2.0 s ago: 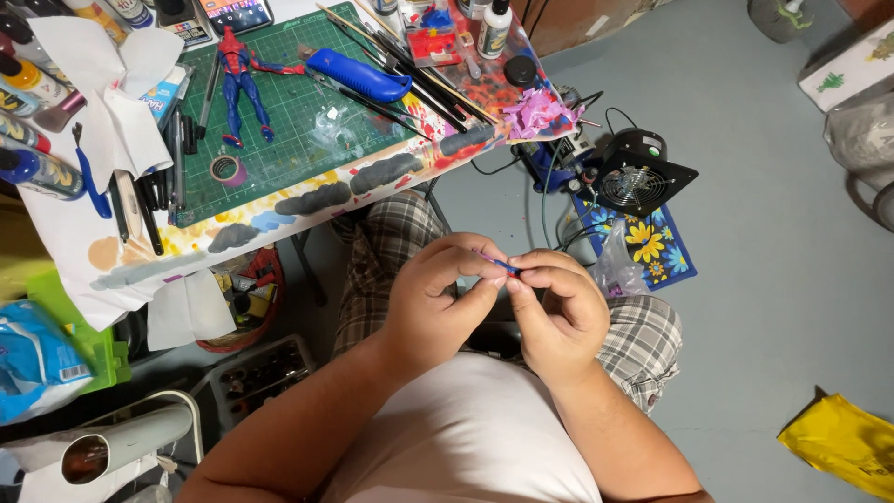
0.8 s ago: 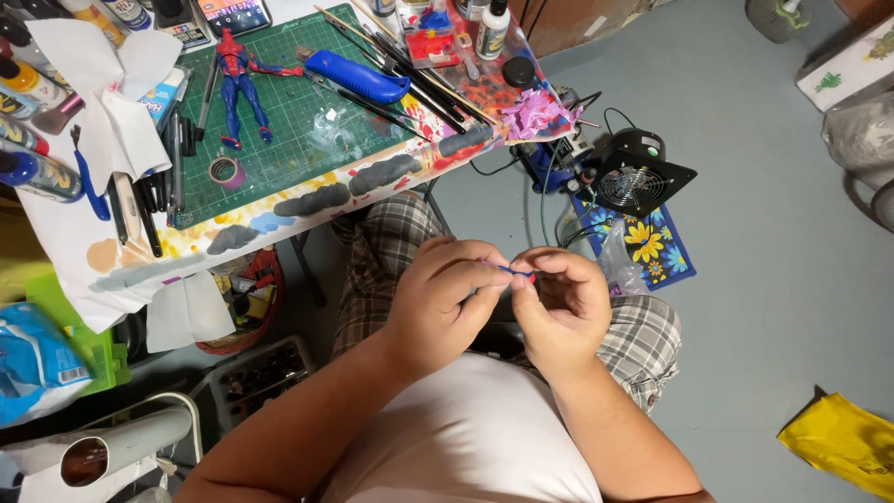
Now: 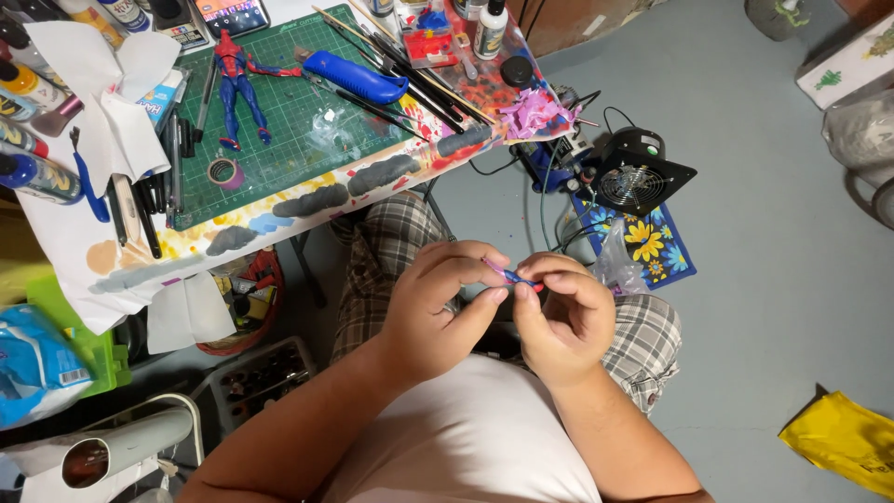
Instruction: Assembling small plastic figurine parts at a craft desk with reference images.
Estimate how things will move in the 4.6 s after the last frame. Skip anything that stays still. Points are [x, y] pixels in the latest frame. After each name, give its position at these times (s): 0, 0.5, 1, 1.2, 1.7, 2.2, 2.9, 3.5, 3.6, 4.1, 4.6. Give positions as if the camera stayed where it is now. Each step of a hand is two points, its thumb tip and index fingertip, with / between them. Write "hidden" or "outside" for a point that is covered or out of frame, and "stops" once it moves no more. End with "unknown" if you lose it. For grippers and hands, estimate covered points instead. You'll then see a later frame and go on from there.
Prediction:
red and blue figurine arm: [514, 278] [513, 279] [513, 280] [513, 280] [512, 279] [512, 279] [512, 278] [511, 280] [510, 279] [506, 276] [496, 273]
left hand: [499, 282]/[501, 281] [494, 276]/[497, 286] [493, 278]/[498, 286] [490, 279]/[495, 287] [491, 276]/[494, 288] [487, 275]/[495, 289] [482, 273]/[495, 294] [496, 280]/[491, 263] [496, 279]/[491, 263] [492, 275]/[485, 256] [484, 276]/[478, 259]

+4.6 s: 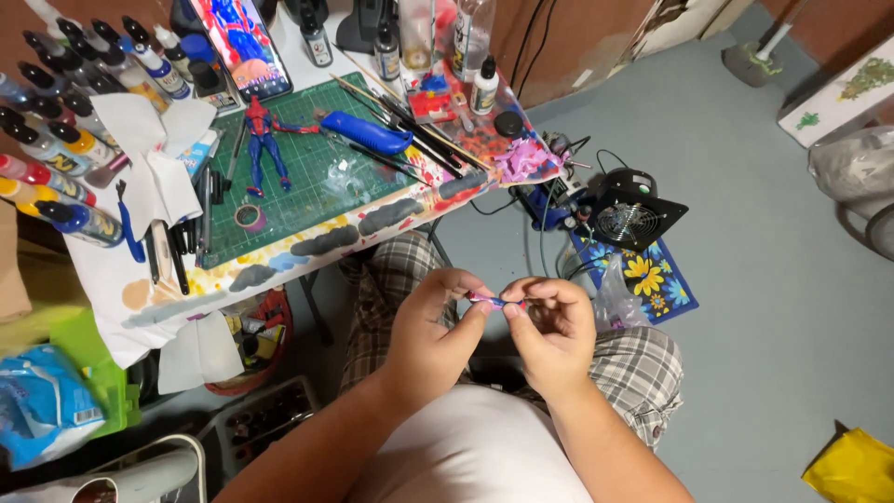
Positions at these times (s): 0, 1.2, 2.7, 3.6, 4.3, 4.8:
red and blue figurine arm: [496, 300] [512, 306] [513, 309] [509, 292] [522, 290] [522, 292]
left hand: [484, 303]/[479, 287] [489, 303]/[492, 301] [492, 305]/[494, 302] [486, 294]/[480, 286] [521, 320]/[507, 304] [522, 321]/[507, 305]
right hand: [510, 307]/[535, 293] [512, 317]/[532, 299] [508, 317]/[534, 298] [520, 303]/[537, 276] [529, 290]/[545, 252] [530, 290]/[544, 253]

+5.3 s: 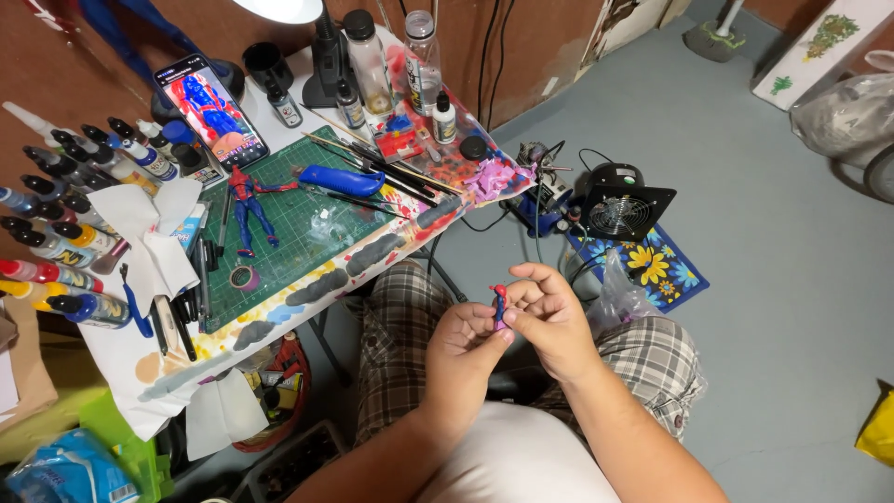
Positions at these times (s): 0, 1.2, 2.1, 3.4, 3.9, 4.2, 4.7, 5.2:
red and blue figurine arm: [500, 307] [497, 315] [349, 257] [265, 259] [265, 259] [265, 259] [265, 259] [281, 253]
roll of pink masking tape: [243, 278] [243, 278] [205, 284] hidden hidden hidden hidden hidden
left hand: [509, 334]/[492, 315] [485, 326]/[485, 322] [260, 297]/[252, 283] [359, 319]/[354, 332] [374, 335]/[363, 350] [362, 347]/[354, 366] [252, 288]/[247, 292] [281, 263]/[273, 256]
right hand: [507, 312]/[513, 274] [524, 302]/[516, 284] [360, 260]/[358, 243] [381, 306]/[383, 315] [387, 325]/[379, 324] [379, 339]/[383, 346] [394, 341]/[386, 340] [420, 334]/[417, 334]

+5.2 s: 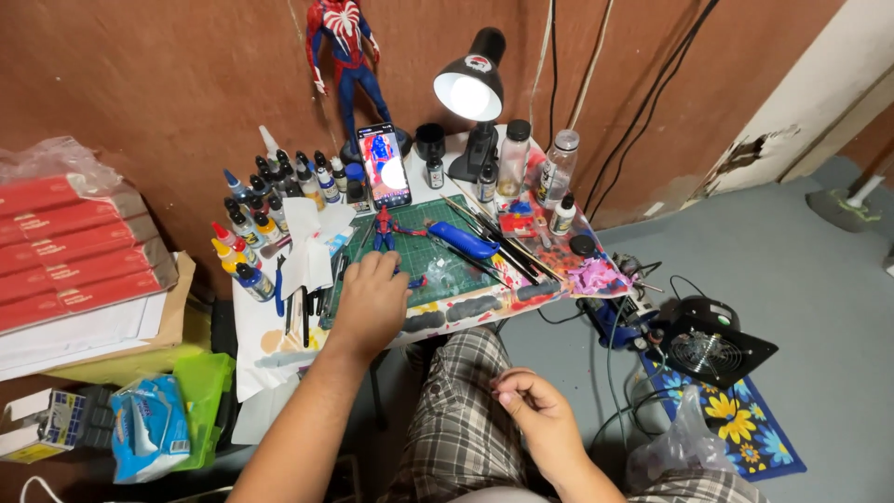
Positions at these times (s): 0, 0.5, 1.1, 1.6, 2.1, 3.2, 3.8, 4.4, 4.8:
red and blue figurine arm: [415, 284] [499, 344] [562, 393] [562, 396] [562, 387] [550, 383] [557, 390] stops
small strip of pink tape: hidden [559, 378] [609, 387] [589, 378] [591, 380] [581, 390] [570, 398] [565, 399] [563, 398]
left hand: [406, 292]/[401, 285] [498, 347]/[507, 364] [542, 405]/[558, 405] [553, 405]/[564, 391] [552, 383]/[559, 382] [546, 385]/[550, 372] [555, 403]/[558, 374] stops
right hand: [503, 393]/[501, 392] [561, 386]/[563, 377] [611, 395]/[615, 384] [576, 409]/[595, 376] [579, 404]/[598, 377] [586, 392]/[586, 386] [576, 396]/[581, 389] [571, 394]/[574, 389] [568, 393]/[572, 390]

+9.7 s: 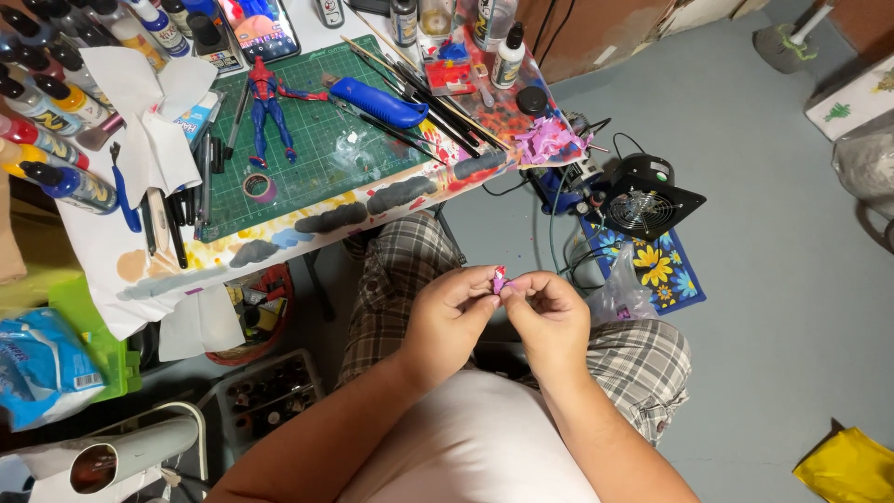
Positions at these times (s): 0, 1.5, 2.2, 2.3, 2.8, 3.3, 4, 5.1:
red and blue figurine arm: [500, 284] [496, 279] [492, 285] [491, 289] [500, 308] stops
small strip of pink tape: [501, 288] [500, 283] [498, 290] [495, 294] [487, 302] [487, 312] stops
left hand: [493, 297]/[498, 270] [498, 301]/[494, 259] [493, 297]/[492, 271] [490, 299]/[488, 273] [502, 316]/[504, 299] [507, 322]/[506, 312] [509, 318]/[507, 306] [498, 314]/[500, 309]
right hand: [505, 290]/[509, 285] [505, 293]/[521, 262] [505, 309]/[525, 277] [505, 312]/[529, 280] [512, 323]/[533, 302] [518, 330]/[535, 319] [521, 320]/[524, 309] [519, 322]/[525, 312]

